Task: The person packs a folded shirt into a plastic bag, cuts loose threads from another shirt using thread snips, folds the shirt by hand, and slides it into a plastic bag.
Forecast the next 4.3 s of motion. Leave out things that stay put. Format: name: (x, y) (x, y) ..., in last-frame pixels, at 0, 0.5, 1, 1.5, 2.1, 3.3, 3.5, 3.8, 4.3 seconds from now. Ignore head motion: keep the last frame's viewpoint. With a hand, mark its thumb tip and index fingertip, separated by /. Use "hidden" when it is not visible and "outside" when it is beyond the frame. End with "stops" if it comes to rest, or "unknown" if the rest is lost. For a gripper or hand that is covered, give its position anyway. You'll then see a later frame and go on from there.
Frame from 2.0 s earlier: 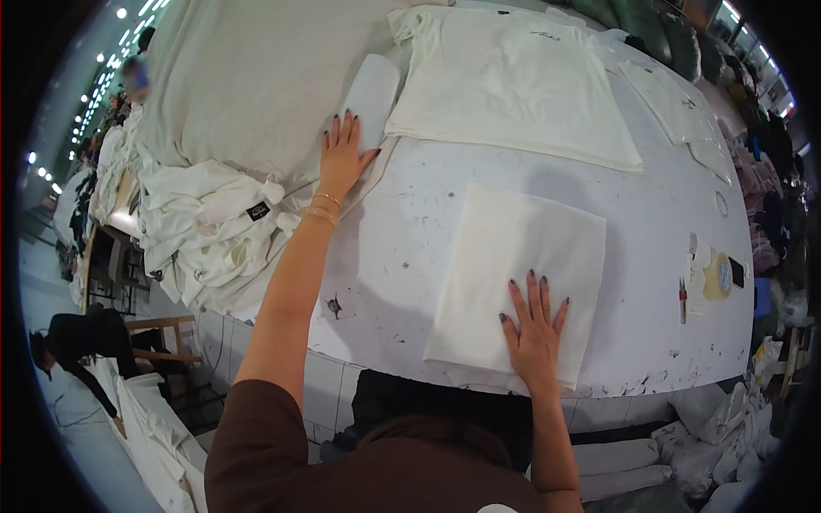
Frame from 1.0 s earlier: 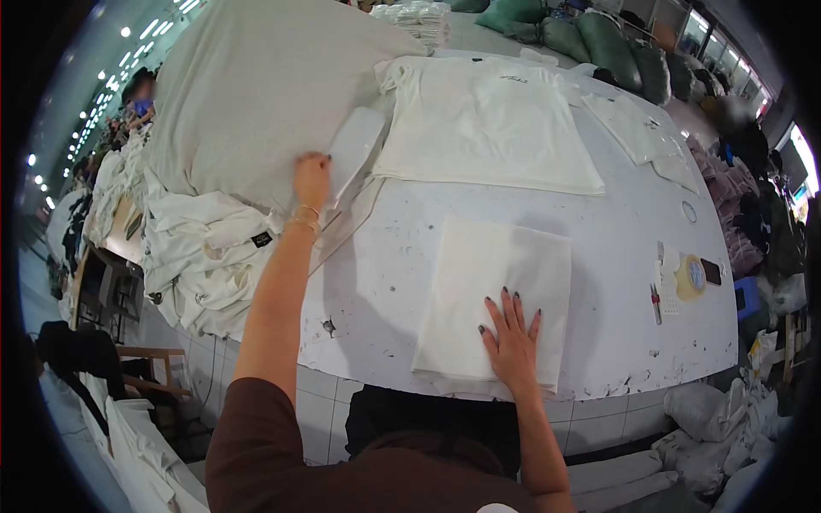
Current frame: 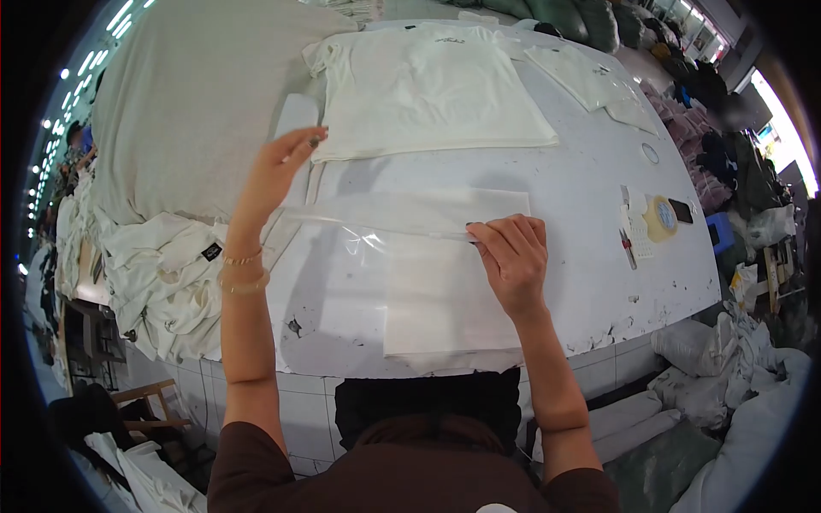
clear plastic bag: (391, 237) (440, 287) (473, 75) (455, 175) (447, 157) (464, 141) (457, 141) (449, 150) (455, 156)
left hand: (329, 155)/(339, 147) (412, 197)/(405, 192) (372, 58)/(393, 47) (418, 245)/(419, 241) (386, 215)/(393, 207) (400, 197)/(428, 194) (370, 207)/(381, 195) (386, 228)/(386, 228) (406, 219)/(405, 215)
right hand: (477, 234)/(477, 228) (544, 200)/(539, 196) (575, 82)/(565, 73) (484, 246)/(486, 237) (504, 216)/(503, 208) (511, 225)/(517, 236) (509, 226)/(520, 212) (427, 205)/(424, 199) (421, 219)/(418, 216)

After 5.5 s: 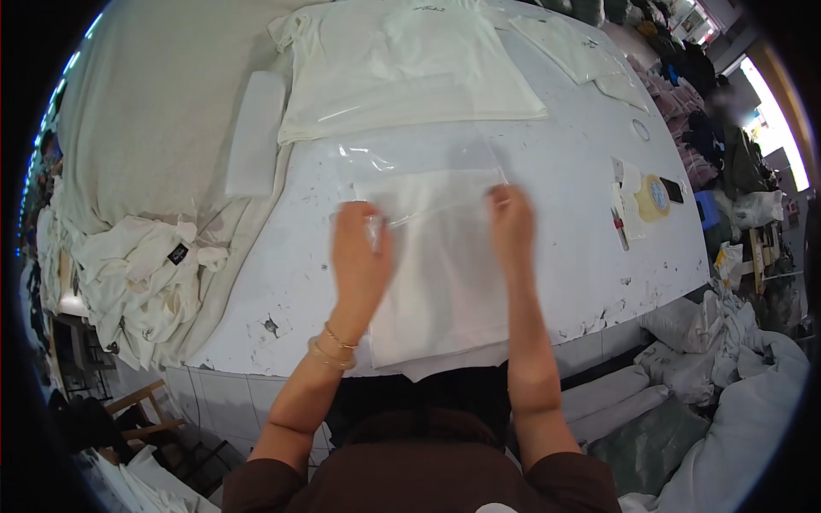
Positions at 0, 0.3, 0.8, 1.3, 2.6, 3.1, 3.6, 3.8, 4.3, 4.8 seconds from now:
folded white T-shirt: (439, 265) (439, 265) (439, 265) (464, 274) (428, 248) (481, 243) (466, 252) (467, 253) (461, 256) (435, 259)
clear plastic bag: (417, 147) (427, 143) (443, 166) (443, 166) (403, 222) (466, 207) (460, 221) (461, 222) (457, 225) (431, 221)
left hand: (386, 229)/(378, 216) (480, 237)/(477, 200) (388, 288)/(379, 262) (464, 310)/(453, 331) (525, 245)/(521, 244) (433, 286)/(438, 301) (402, 289)/(417, 297) (397, 288)/(411, 298) (388, 302)/(396, 307) (344, 286)/(345, 290)
right hand: (479, 204)/(481, 200) (523, 197)/(521, 201) (523, 278)/(533, 252) (472, 336)/(489, 327) (495, 318)/(498, 306) (498, 292)/(506, 283) (460, 312)/(471, 283) (489, 296)/(513, 264) (552, 266)/(553, 259) (524, 271)/(522, 280)

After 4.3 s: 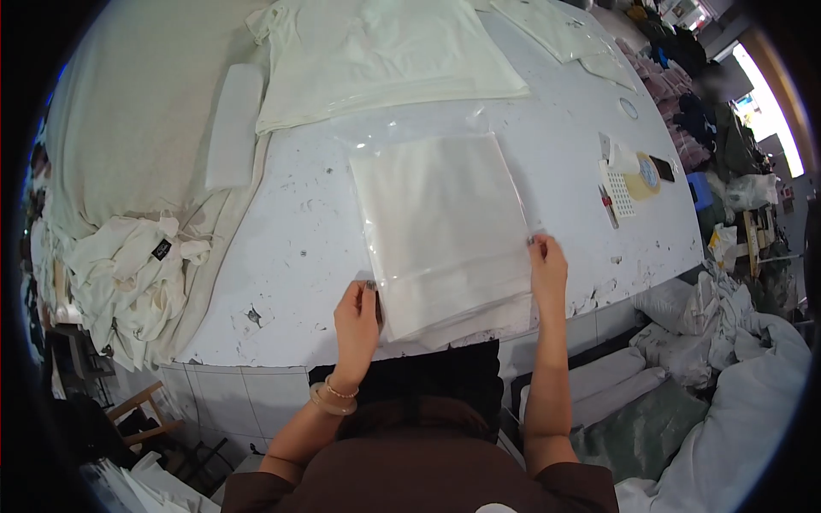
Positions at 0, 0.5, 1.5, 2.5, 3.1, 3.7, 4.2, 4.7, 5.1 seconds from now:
folded white T-shirt: (443, 237) (415, 240) (404, 260) (412, 240) (412, 240) (412, 240) (412, 240) (479, 217) (415, 244)
clear plastic bag: (436, 205) (409, 202) (402, 252) (412, 256) (412, 256) (412, 256) (412, 256) (484, 238) (417, 261)
left hand: (368, 287)/(377, 291) (322, 271)/(324, 275) (320, 352)/(332, 360) (353, 237)/(347, 202) (400, 174)/(393, 137) (355, 205)/(355, 172) (419, 286)/(418, 235) (366, 288)/(374, 242) (325, 283)/(336, 264)
right hand: (537, 244)/(538, 238) (508, 250)/(505, 260) (510, 323)/(498, 316) (464, 277)/(474, 240) (429, 157)/(443, 132) (355, 294)/(344, 253) (497, 213)/(500, 202) (536, 204)/(519, 164) (356, 383)/(338, 346)

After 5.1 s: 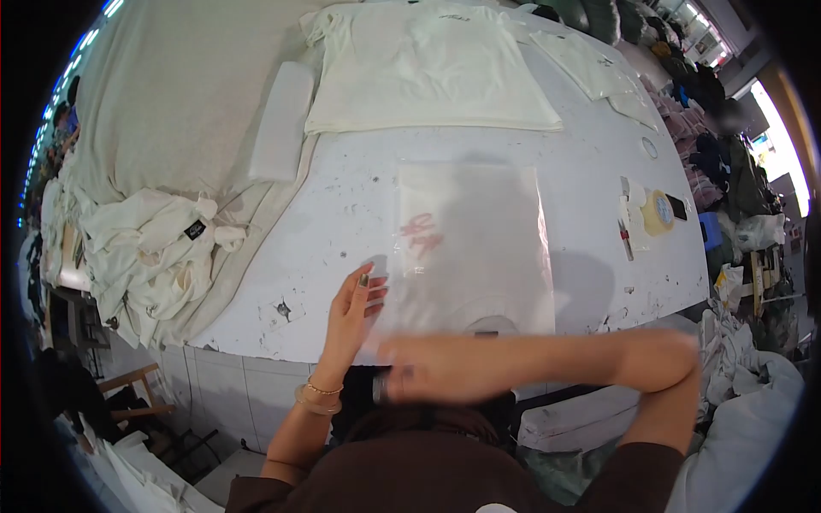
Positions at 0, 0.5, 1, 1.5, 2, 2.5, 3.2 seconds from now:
folded white T-shirt: (472, 254) (462, 255) (459, 212) stops
clear plastic bag: (472, 269) (463, 270) (464, 230) (463, 233) (464, 231) (461, 227) (464, 234)
left hand: (368, 284)/(378, 268) (450, 257)/(443, 214) (432, 347)/(443, 312) (443, 325)/(455, 315) (452, 333)/(463, 322) (449, 314)/(456, 274) (542, 307)/(544, 322)
right hand: (406, 377)/(386, 343) (492, 259)/(501, 225) (539, 320)/(538, 308) (461, 334)/(463, 304) (454, 300)/(464, 260) (557, 329)/(552, 323) (551, 305)/(548, 317)

